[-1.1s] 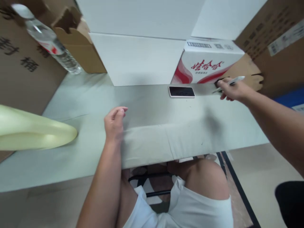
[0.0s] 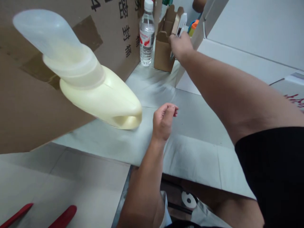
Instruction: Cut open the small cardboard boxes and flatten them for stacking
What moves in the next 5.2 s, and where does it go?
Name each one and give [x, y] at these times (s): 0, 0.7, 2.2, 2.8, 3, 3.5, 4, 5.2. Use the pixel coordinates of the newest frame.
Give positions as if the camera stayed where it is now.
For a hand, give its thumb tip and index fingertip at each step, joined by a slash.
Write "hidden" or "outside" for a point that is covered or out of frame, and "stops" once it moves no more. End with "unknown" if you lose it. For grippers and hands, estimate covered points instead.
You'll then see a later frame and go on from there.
white utility knife: [180, 32] outside [303, 167] [285, 155] [265, 154] outside outside outside
small brown cardboard box: [166, 43] [288, 171] [257, 146] [233, 135] [235, 126] [291, 125] [273, 147] outside
right hand: [169, 29]/[166, 37] outside/[285, 188] [276, 150]/[286, 138] [263, 146]/[265, 140] [259, 149]/[245, 135] outside outside/[286, 150] [281, 163]/[285, 163]

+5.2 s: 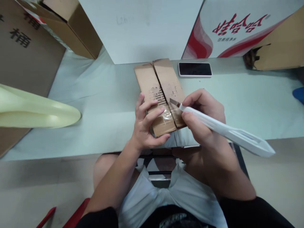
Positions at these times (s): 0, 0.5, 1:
white utility knife: [223, 129] [220, 129] [232, 122]
left hand: [169, 138]/[165, 110] [168, 137]/[166, 108] [163, 134]/[164, 110]
right hand: [178, 111]/[183, 109] [176, 108]/[182, 109] [185, 100]/[187, 112]

